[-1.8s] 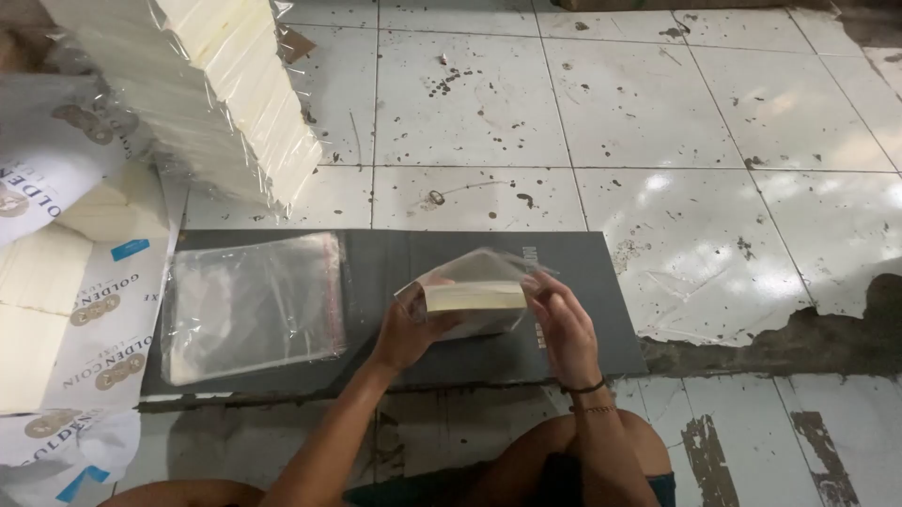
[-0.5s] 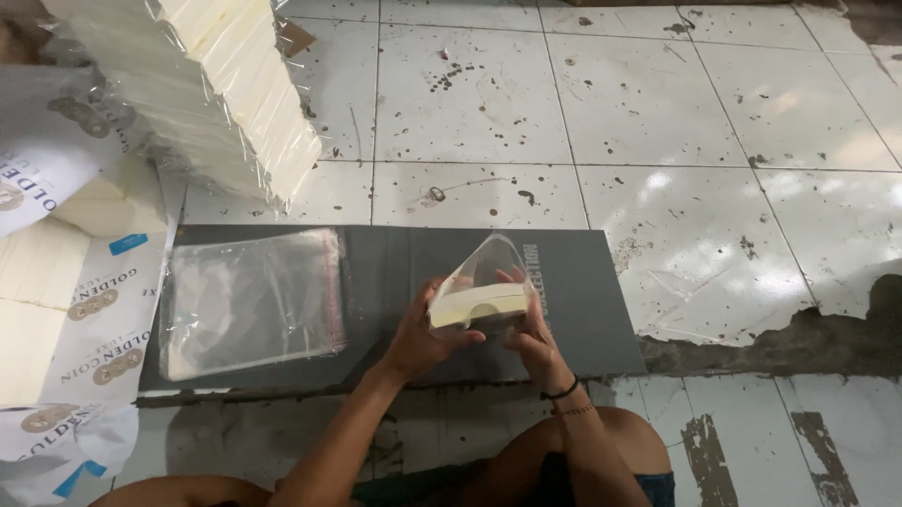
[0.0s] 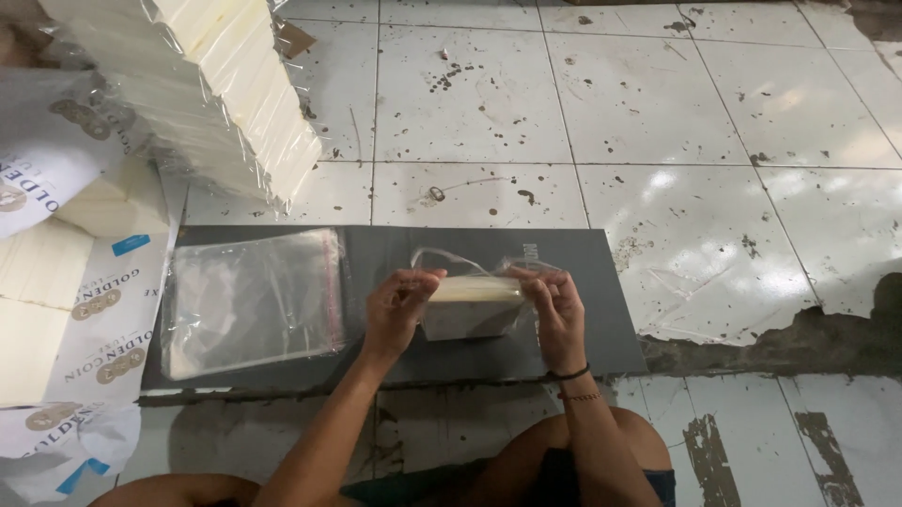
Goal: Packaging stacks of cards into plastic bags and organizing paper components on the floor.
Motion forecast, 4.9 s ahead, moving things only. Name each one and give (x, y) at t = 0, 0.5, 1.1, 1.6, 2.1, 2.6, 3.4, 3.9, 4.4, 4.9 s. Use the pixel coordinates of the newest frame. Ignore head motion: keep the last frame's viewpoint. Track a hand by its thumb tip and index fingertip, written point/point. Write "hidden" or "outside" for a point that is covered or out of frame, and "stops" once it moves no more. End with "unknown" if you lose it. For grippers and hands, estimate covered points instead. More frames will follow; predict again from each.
card stack in clear plastic bag: (472, 303) (463, 318) stops
left hand: (442, 282)/(440, 275) (431, 255)/(424, 278) (403, 256)/(403, 259) (405, 247)/(406, 245) (402, 248)/(405, 248) (409, 249)/(410, 254) (403, 266)/(402, 246) (402, 277)/(408, 272) (411, 267)/(405, 266) (409, 305)/(390, 304)
right hand: (533, 278)/(526, 284) (510, 262)/(510, 269) (512, 248)/(518, 235) (415, 239)/(423, 243) (522, 203)/(527, 202) (650, 225)/(639, 220) (505, 263)/(504, 248) (511, 277)/(505, 270) (516, 264)/(511, 272) (510, 301)/(511, 296)

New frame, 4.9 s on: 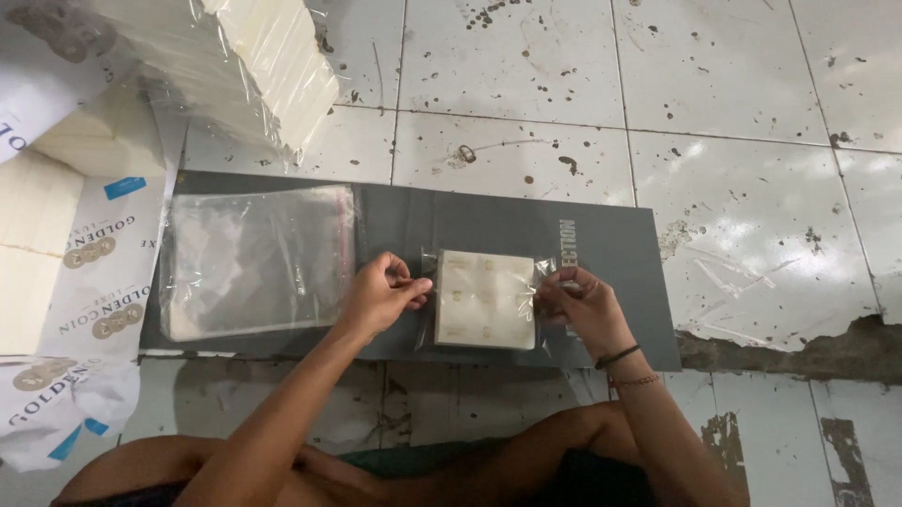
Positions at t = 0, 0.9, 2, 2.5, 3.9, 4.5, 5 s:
card stack in clear plastic bag: (485, 300) (481, 301) (462, 291) (378, 187) (388, 130) stops
white Golden Coin wrapping paper: (49, 63) (49, 63) (49, 63) (49, 63) outside outside outside
left hand: (429, 281)/(408, 277) (443, 296)/(431, 308) (406, 312)/(410, 264) (284, 221)/(283, 214) outside/(1, 140) outside (35, 148)/outside
right hand: (542, 286)/(543, 280) (517, 304)/(520, 294) (472, 311)/(472, 279) (392, 169)/(392, 183) (144, 217)/(126, 186) (75, 121)/(48, 99) (27, 78)/(16, 74)

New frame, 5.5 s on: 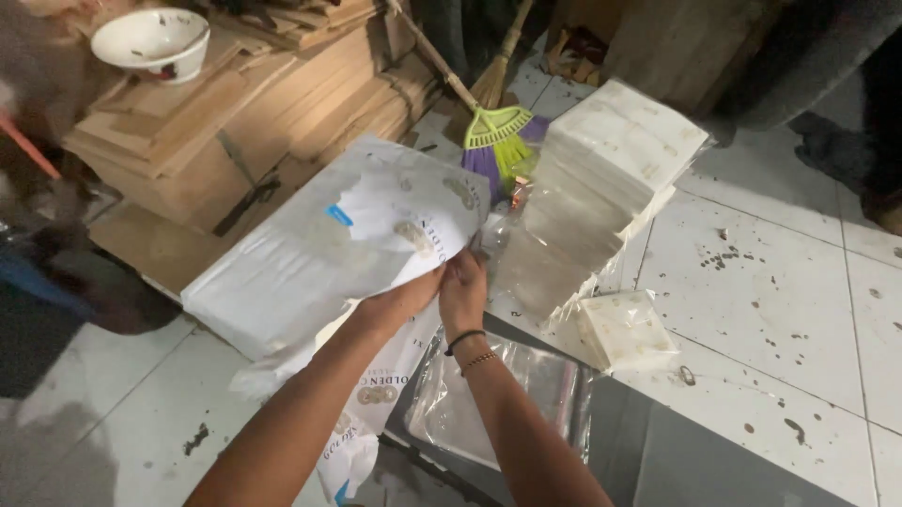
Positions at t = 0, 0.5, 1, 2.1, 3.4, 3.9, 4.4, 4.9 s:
stack of cream printed cards: hidden hidden hidden hidden hidden hidden (432, 273) (441, 337)
left hand: (444, 273)/(452, 225) (456, 241)/(465, 208) (443, 227)/(441, 221) (433, 215)/(424, 216) (413, 262)/(414, 254) (420, 256)/(407, 244) (413, 268)/(386, 275) (394, 350)/(399, 353)
right hand: (453, 257)/(449, 239) (453, 260)/(457, 250) (449, 238)/(467, 228) (450, 224)/(475, 212) (456, 228)/(464, 229) (450, 217)/(465, 217) (431, 282)/(466, 273) (465, 344)/(451, 334)

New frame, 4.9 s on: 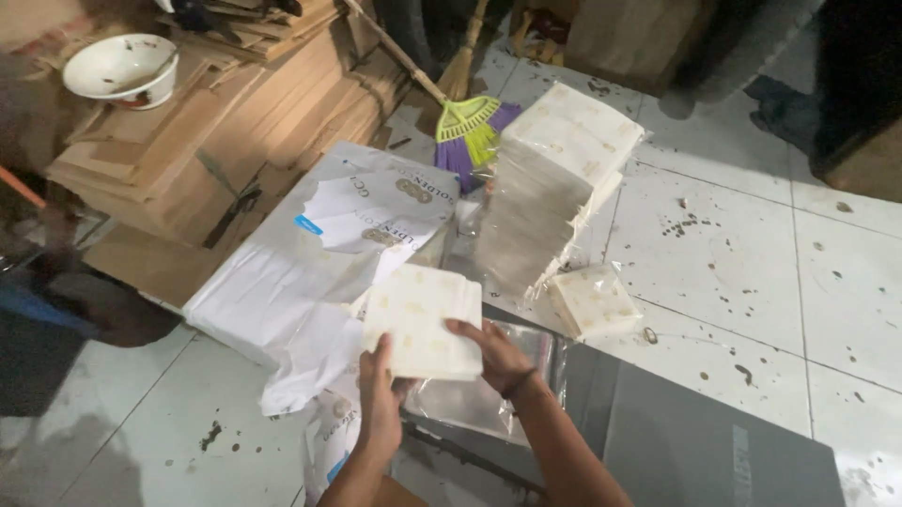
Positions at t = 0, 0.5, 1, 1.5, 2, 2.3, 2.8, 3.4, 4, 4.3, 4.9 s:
stack of cream printed cards: (423, 324) (646, 416) (671, 452) (667, 446) (657, 391) (646, 387) (648, 384) (632, 385) stops
left hand: (384, 339)/(390, 341) (659, 452)/(626, 384) outside/(645, 400) (713, 494)/(672, 414) (651, 386)/(614, 403) (641, 384)/(602, 391) (642, 384)/(599, 383) (401, 273)/(395, 281) (370, 265)/(369, 277) (337, 288)/(345, 299) (351, 280)/(368, 287)
right hand: (446, 327)/(434, 319) (657, 456)/(677, 392) outside/(733, 432) (672, 485)/(696, 437) (687, 397)/(669, 412) (664, 395)/(662, 414) (653, 398)/(673, 416) (458, 316)/(468, 297) (431, 228)/(426, 239) (426, 222)/(416, 231) (420, 228)/(413, 242)

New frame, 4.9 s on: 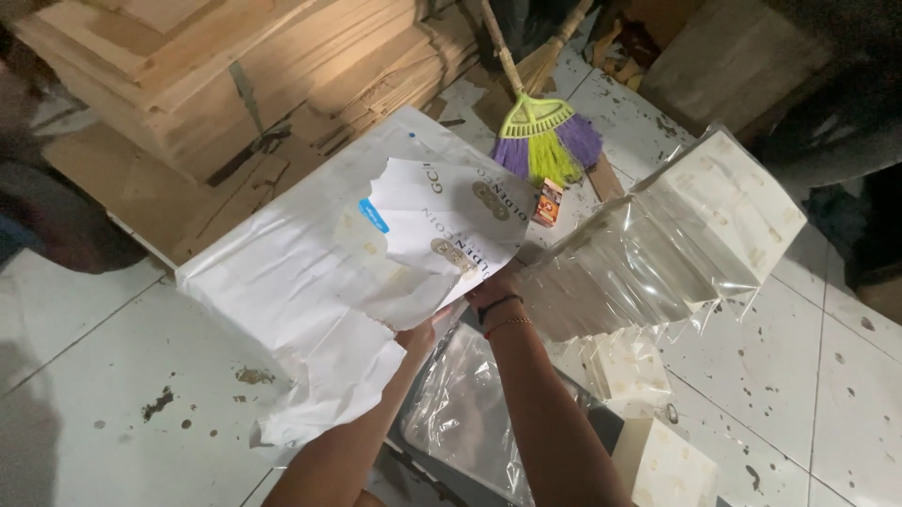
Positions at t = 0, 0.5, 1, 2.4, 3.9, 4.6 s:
stack of cream printed cards: hidden (462, 315) (517, 427) outside outside outside
left hand: (378, 274)/(389, 281) (383, 304)/(405, 307) (454, 364)/(447, 367) outside outside outside
right hand: (480, 239)/(464, 250) (471, 311)/(471, 317) (535, 436)/(515, 397) outside outside outside

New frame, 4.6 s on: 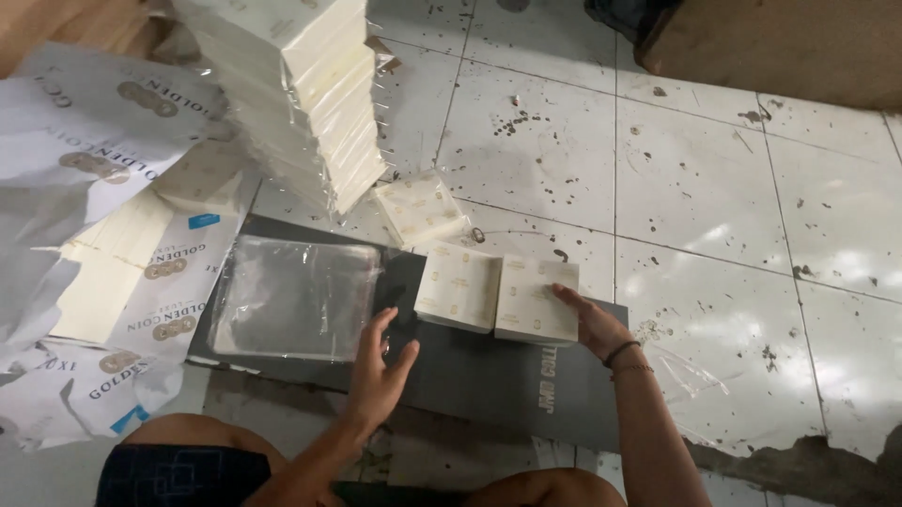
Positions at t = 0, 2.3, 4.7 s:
stack of cream printed cards: (537, 300) (517, 300) (604, 323)
thinner stack of cream printed cards: hidden (272, 294) (466, 288)
left hand: (414, 345)/(397, 311) (255, 308)/(244, 315) (470, 280)/(428, 265)
right hand: (554, 291)/(548, 299) (534, 375)/(546, 361) (624, 334)/(643, 316)

